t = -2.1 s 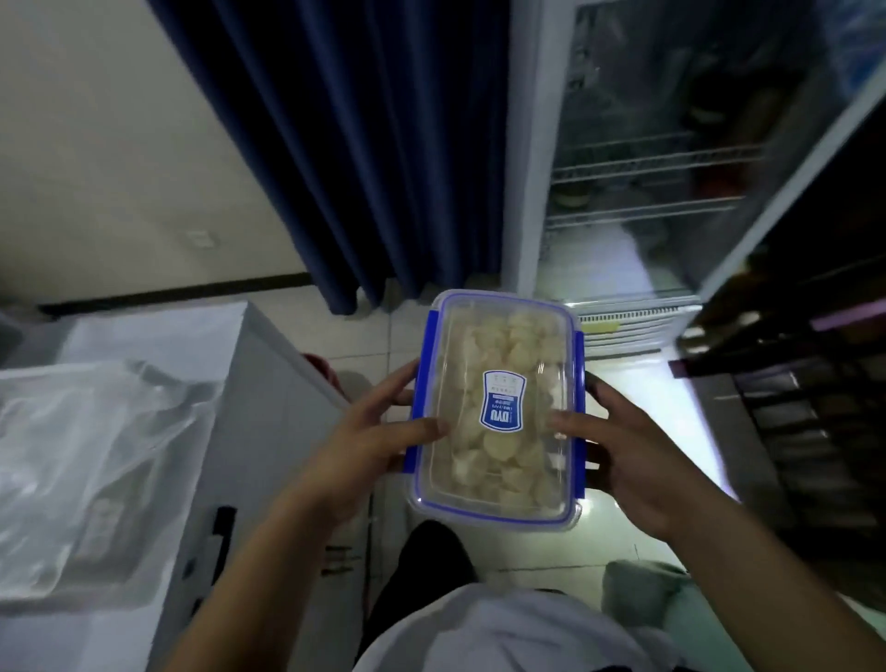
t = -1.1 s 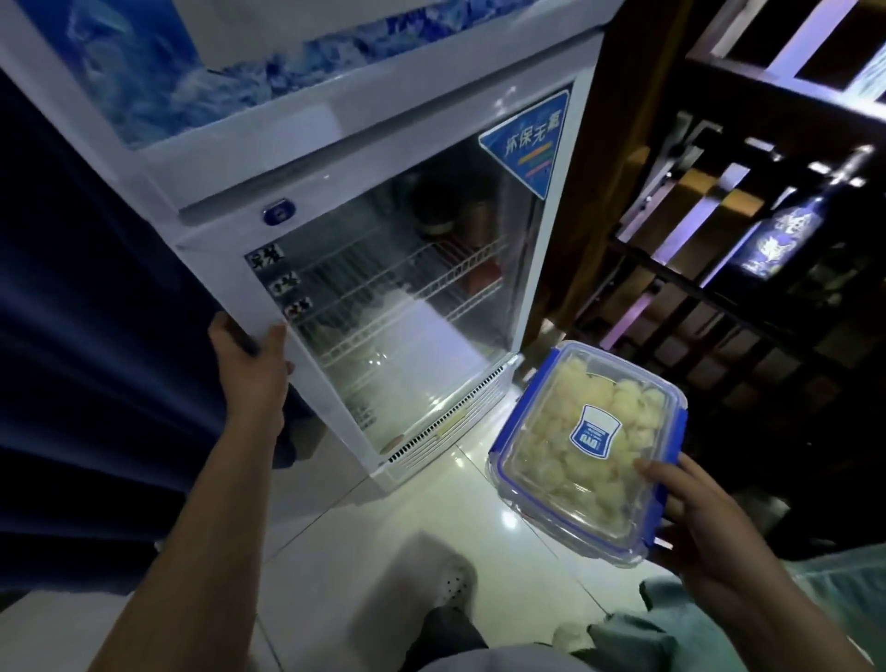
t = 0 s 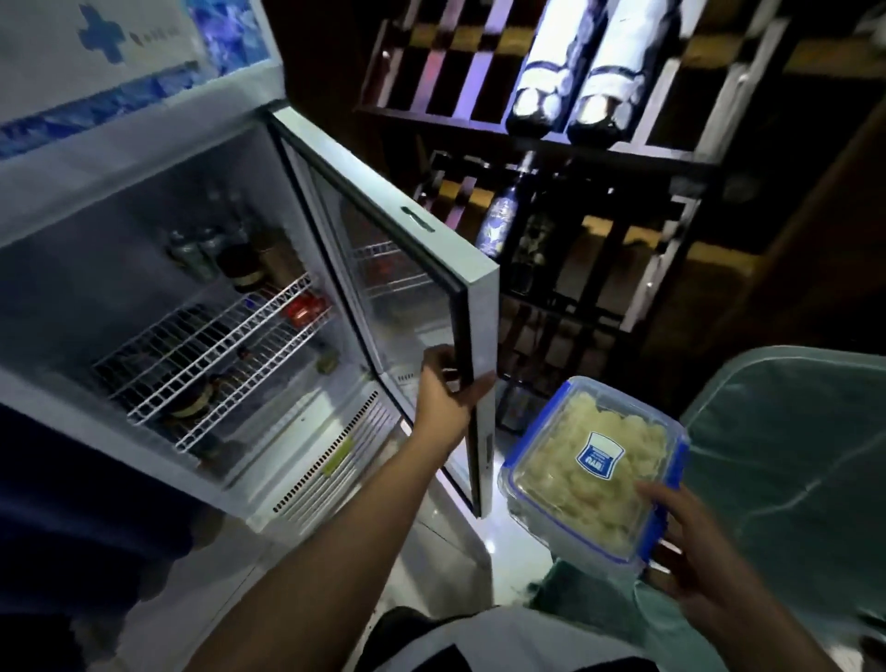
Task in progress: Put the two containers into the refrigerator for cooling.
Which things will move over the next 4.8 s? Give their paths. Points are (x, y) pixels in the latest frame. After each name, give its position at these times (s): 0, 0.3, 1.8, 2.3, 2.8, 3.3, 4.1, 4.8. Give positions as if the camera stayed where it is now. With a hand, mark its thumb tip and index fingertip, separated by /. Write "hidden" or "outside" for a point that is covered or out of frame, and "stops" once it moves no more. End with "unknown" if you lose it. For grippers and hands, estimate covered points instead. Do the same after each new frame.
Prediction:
blue-clip container of round pale food: (595, 474) (630, 502) (203, 367) (217, 321) (216, 306) stops
glass refrigerator door: (399, 305) (420, 293) (440, 278) stops
left hand: (494, 377)/(463, 356) (528, 353)/(502, 335) (174, 390)/(179, 388) (193, 329)/(197, 342) (225, 332)/(205, 309) (230, 337)/(200, 311) (213, 382)/(167, 357) outside
right hand: (635, 490)/(636, 471) (670, 525)/(672, 506) (223, 378)/(216, 340) (245, 319)/(228, 293) (250, 306)/(241, 296) (251, 304)/(237, 298) (236, 351)/(216, 326) outside

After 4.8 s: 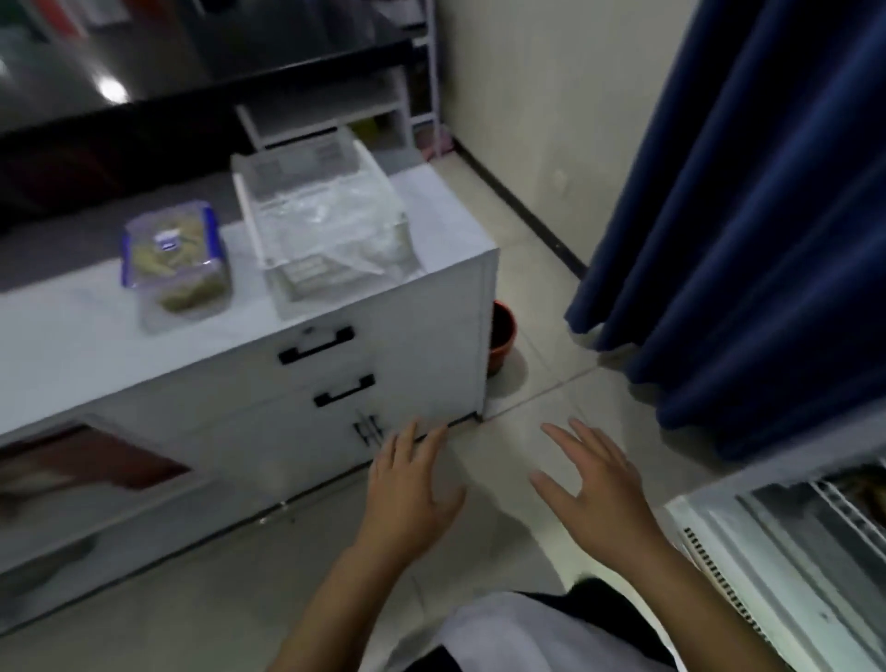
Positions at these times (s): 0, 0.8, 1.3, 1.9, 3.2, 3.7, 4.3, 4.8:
blue-clip container of yellow sticks: (176, 259) (176, 259) (179, 251) (155, 285) (557, 524) (830, 537) outside outside
left hand: (469, 479)/(445, 418) (145, 331)/(107, 302) (148, 258)/(134, 249) (124, 295)/(127, 274) (513, 477)/(568, 433) (795, 480)/(858, 450) outside outside
right hand: (538, 474)/(549, 423) (171, 312)/(165, 274) (167, 279)/(167, 243) (129, 299)/(136, 273) (560, 582)/(608, 574) (854, 591)/outside outside outside

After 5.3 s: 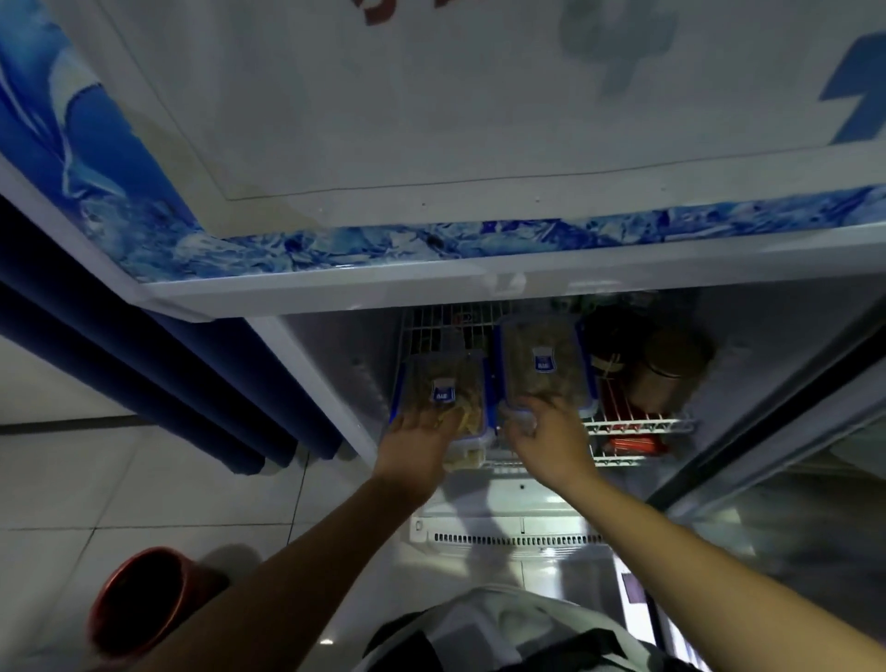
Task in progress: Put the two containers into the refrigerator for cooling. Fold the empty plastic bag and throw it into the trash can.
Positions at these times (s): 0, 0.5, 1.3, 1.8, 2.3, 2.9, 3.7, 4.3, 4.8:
blue-clip container of yellow sticks: (443, 402) (445, 369) (444, 374) (444, 374) (444, 374) hidden hidden hidden hidden
glass refrigerator door: (810, 533) (810, 533) (810, 533) outside outside (576, 599) (484, 473) (350, 519) hidden
left hand: (432, 458)/(457, 404) (436, 433)/(457, 378) (489, 463)/(506, 400) outside unknown
right hand: (507, 421)/(511, 400) (532, 461)/(539, 396) (593, 525)/(604, 447) unknown

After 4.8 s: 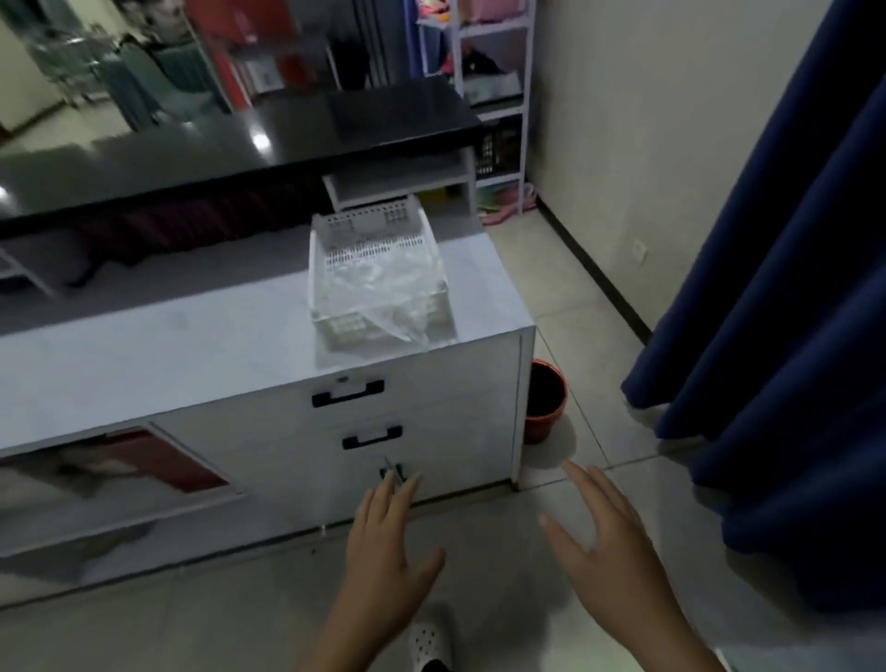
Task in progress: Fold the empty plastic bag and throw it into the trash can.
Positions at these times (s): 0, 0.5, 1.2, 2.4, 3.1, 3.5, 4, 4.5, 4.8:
clear plastic bag: (378, 284) (378, 284) (390, 294) (214, 355) (226, 366) (216, 348) (227, 342) (225, 339) (202, 339)
left hand: (443, 540)/(418, 467) (307, 346)/(290, 297) (341, 281)/(347, 260) (151, 337)/(150, 320) (175, 341)/(172, 320) (195, 350)/(180, 335) (209, 340)/(198, 323) (216, 311)/(209, 297) (333, 268)/(343, 255)
right hand: (540, 514)/(561, 454) (427, 316)/(433, 272) (409, 251)/(407, 252) (186, 309)/(193, 290) (194, 334)/(183, 315) (198, 341)/(211, 315) (221, 346)/(232, 323) (220, 286)/(230, 265) (364, 280)/(381, 266)

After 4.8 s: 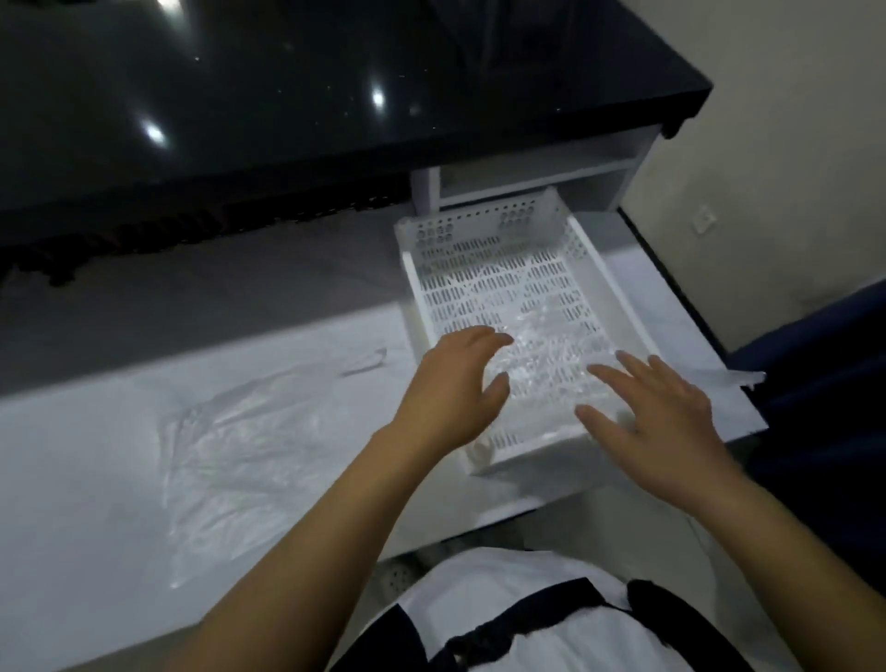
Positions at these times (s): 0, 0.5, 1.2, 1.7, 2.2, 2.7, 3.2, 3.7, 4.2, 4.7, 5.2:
clear plastic bag: (249, 464) (249, 464) (249, 464) (252, 461) (254, 458) (266, 454) (251, 458) (236, 496) (258, 525) (251, 519) (284, 509)
clear plastic bag: (554, 367) (557, 377) (323, 440) (249, 462) (259, 454) (272, 450) (256, 455) (244, 494) (264, 523) (257, 517) (289, 508)
left hand: (508, 371)/(511, 335) (526, 349)/(529, 307) (262, 424)/(268, 390) (186, 461)/(183, 421) (239, 426)/(209, 388) (227, 436)/(201, 393) (231, 426)/(237, 365) (196, 472)/(241, 431) (255, 578)/(270, 517) (213, 516)/(197, 462) (249, 518)/(237, 467)
right hand: (581, 406)/(586, 363) (627, 432)/(620, 394) (353, 434)/(335, 372) (255, 438)/(270, 395) (260, 437)/(275, 388) (296, 417)/(318, 370) (240, 514)/(259, 454) (235, 470)/(247, 463) (230, 514)/(272, 465) (255, 510)/(260, 463) (295, 461)/(299, 416)

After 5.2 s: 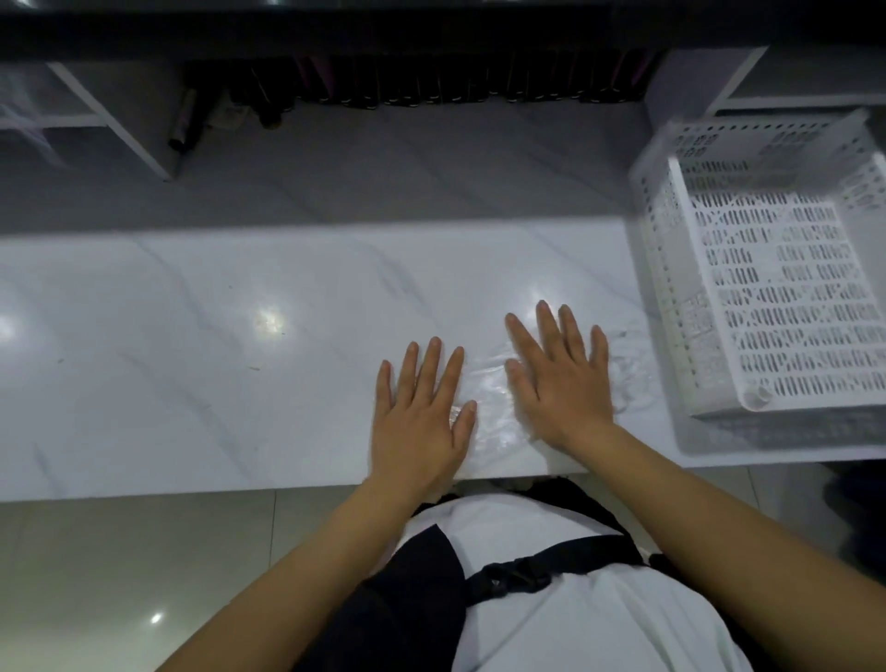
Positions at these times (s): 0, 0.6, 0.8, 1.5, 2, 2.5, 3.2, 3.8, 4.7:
clear plastic bag: (491, 402) (472, 371) (493, 369) (482, 373) (465, 376) (431, 373) (531, 361) (531, 370) (507, 379)
clear plastic bag: (491, 402) (474, 369) (496, 367) (487, 369) (464, 375) (425, 374) (520, 364) (522, 372) (501, 379)
left hand: (467, 401)/(451, 351) (454, 366)/(442, 320) (458, 368)/(448, 321) (455, 372)/(445, 320) (419, 371)/(393, 338) (381, 362)/(379, 347) (556, 386)/(503, 333) (572, 409)/(535, 339) (478, 382)/(490, 344)
right hand: (514, 359)/(517, 315) (490, 357)/(494, 314) (542, 342)/(549, 300) (528, 365)/(526, 319) (512, 408)/(485, 364) (465, 405)/(436, 365) (541, 324)/(524, 283) (559, 347)/(540, 314) (507, 415)/(505, 345)

